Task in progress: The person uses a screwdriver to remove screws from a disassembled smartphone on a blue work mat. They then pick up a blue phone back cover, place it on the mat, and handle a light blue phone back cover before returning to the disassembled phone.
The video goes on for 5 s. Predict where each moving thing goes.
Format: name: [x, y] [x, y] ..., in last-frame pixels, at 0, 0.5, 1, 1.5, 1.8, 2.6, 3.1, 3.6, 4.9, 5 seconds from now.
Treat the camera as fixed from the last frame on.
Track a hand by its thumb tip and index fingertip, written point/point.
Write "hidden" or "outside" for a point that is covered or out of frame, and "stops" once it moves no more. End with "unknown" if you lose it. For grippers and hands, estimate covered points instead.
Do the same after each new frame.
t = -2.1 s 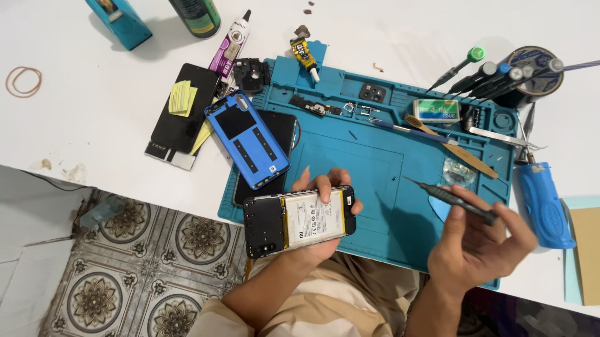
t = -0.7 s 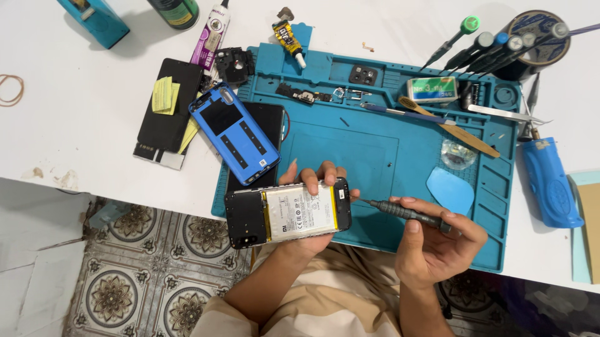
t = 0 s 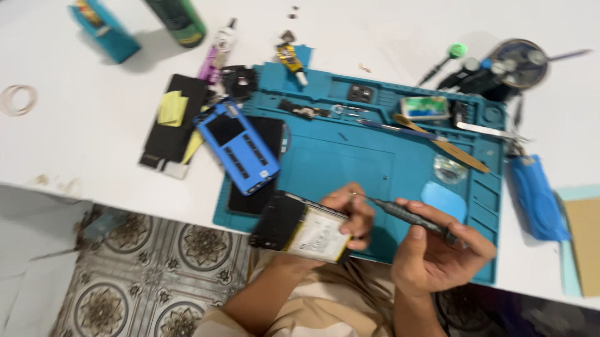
opened smartphone with exposed battery: [305, 229] [301, 227] [305, 216] [310, 229] [314, 236] [317, 236] [317, 244] stops
dark gray precision screwdriver: [412, 219] [388, 209] [385, 210] [396, 217] [416, 231] [413, 227] [412, 225] [416, 226] [408, 225] [404, 227]
left hand: [342, 191]/[350, 206] [332, 178]/[334, 210] [335, 174]/[333, 208] [349, 184]/[345, 211] [350, 193]/[347, 222] [355, 195]/[348, 223] [355, 200]/[348, 230] [354, 198]/[348, 229] [351, 192]/[349, 225] [351, 192]/[349, 225]
right hand: [419, 224]/[453, 226] [393, 213]/[424, 214] [390, 216]/[420, 217] [400, 224]/[434, 226] [416, 237]/[464, 241] [418, 235]/[456, 237] [406, 233]/[460, 224] [403, 228]/[469, 221] [396, 227]/[456, 232] [395, 228]/[452, 234]

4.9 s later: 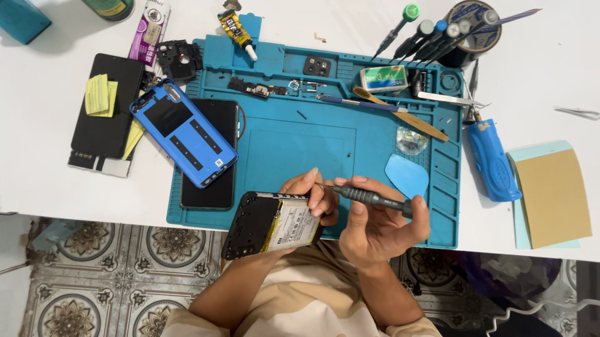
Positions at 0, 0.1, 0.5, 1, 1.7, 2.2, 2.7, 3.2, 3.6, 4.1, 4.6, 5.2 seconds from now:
opened smartphone with exposed battery: [275, 225] [272, 228] [270, 226] [269, 227] [245, 210] [244, 207] [244, 207] [244, 206] [244, 206] [248, 207] [249, 207] [241, 206]
dark gray precision screwdriver: [367, 198] [364, 200] [367, 199] [367, 196] [367, 209] [358, 206] [352, 206] [356, 206] [353, 207] [353, 207] [337, 200] [326, 190]
left hand: [309, 169]/[310, 204] [309, 169]/[309, 204] [307, 171]/[306, 207] [306, 171]/[305, 207] [245, 152]/[266, 181] [255, 150]/[266, 183] [257, 150]/[267, 183] [257, 149]/[267, 183] [257, 149]/[267, 183] [259, 150]/[270, 182] [257, 151]/[269, 177] [248, 154]/[261, 179]
right hand: [357, 201]/[414, 199] [355, 201]/[411, 202] [359, 200]/[416, 199] [358, 201]/[415, 191] [358, 211]/[409, 210] [348, 208]/[394, 204] [346, 210]/[392, 206] [348, 209]/[394, 206] [347, 210]/[391, 205] [345, 209]/[388, 207] [326, 214]/[368, 209] [321, 205]/[351, 189]

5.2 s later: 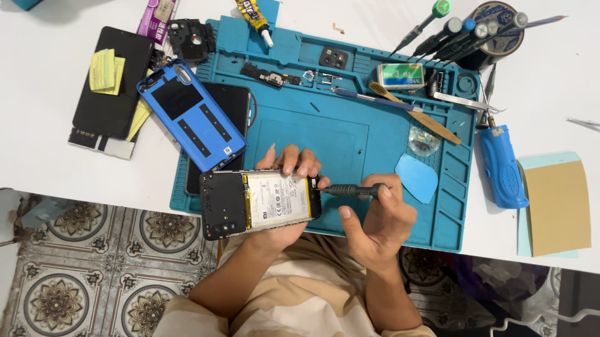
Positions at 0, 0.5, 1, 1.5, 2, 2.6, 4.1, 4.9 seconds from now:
opened smartphone with exposed battery: [261, 201] [266, 198] [266, 199] [285, 212] [301, 215] [310, 198] [314, 195] [314, 195]
dark gray precision screwdriver: [351, 191] [348, 187] [350, 189] [398, 209] [358, 199] [375, 188] [373, 172] [375, 186]
left hand: [271, 148]/[283, 174] [272, 144]/[283, 171] [276, 145]/[287, 172] [284, 154]/[301, 187] [290, 177]/[302, 187] [292, 247]/[263, 175] [296, 203]/[286, 203] [314, 180]/[309, 170]
right hand: [341, 205]/[381, 192] [341, 200]/[379, 187] [342, 200]/[383, 192] [377, 215]/[410, 182] [314, 268]/[333, 199] [334, 248]/[355, 186] [382, 179]/[404, 176] [387, 193]/[410, 190]

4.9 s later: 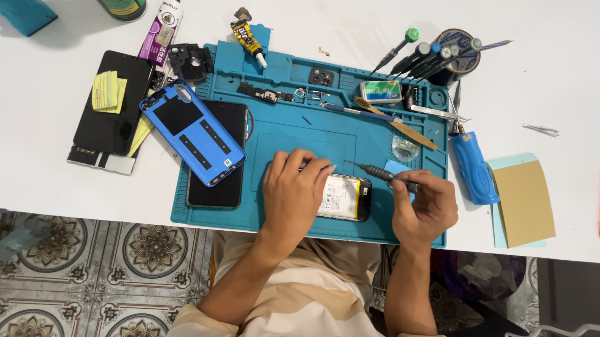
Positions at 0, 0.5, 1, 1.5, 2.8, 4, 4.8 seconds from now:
dark gray precision screwdriver: [384, 175] [380, 184] [396, 177] [387, 176] [386, 188] [388, 195] [386, 194]
left hand: [332, 172]/[328, 163] [347, 180]/[343, 165] [344, 177]/[328, 136] [355, 190]/[340, 152] [345, 181]/[344, 172] [338, 189]/[344, 181] [341, 189]/[343, 179]
right hand: [394, 180]/[414, 176] [393, 185]/[411, 181] [403, 177]/[420, 174] [394, 180]/[408, 176] [407, 188]/[417, 187] [410, 196]/[419, 193] [408, 194]/[416, 191]

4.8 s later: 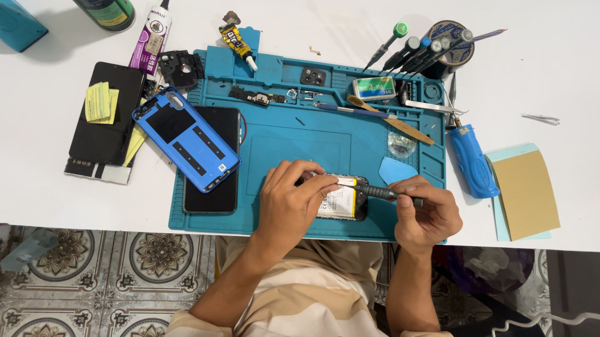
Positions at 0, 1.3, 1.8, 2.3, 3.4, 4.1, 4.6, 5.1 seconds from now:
dark gray precision screwdriver: [380, 193] [378, 192] [369, 193] [403, 193] [397, 191] [409, 191] [409, 190] [421, 193]
left hand: [333, 189]/[334, 179] [337, 189]/[334, 179] [339, 194]/[336, 185] [350, 202]/[346, 182] [341, 179]/[337, 161] [351, 173]/[341, 158] [346, 169]/[336, 153] [339, 163]/[339, 157]
right hand: [402, 192]/[410, 188] [397, 190]/[407, 187] [364, 199]/[393, 174] [392, 197]/[431, 187] [386, 199]/[416, 187] [401, 199]/[431, 186] [399, 197]/[432, 185] [412, 199]/[445, 188]

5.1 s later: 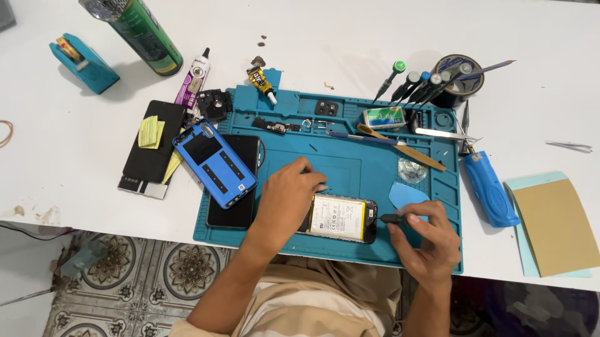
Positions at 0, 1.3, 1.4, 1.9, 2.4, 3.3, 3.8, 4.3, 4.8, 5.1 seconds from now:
dark gray precision screwdriver: [394, 218] [382, 226] [382, 224] [386, 223] [389, 222] [288, 206] [258, 202] stops
left hand: [321, 187]/[322, 181] [335, 201]/[334, 204] [334, 201]/[334, 205] [336, 200]/[335, 206] [338, 202]/[338, 207] [200, 238]/[220, 245] [207, 252]/[213, 259] [219, 250]/[223, 258] [223, 251]/[227, 259] [225, 252]/[229, 259]
right hand: [389, 224]/[411, 213] [383, 231]/[425, 239] [382, 230]/[423, 237] [385, 229]/[425, 235] [387, 227]/[429, 236] [292, 213]/[304, 206] [264, 210]/[264, 197] [265, 209]/[263, 195] [263, 216]/[257, 197] [263, 212]/[256, 198]

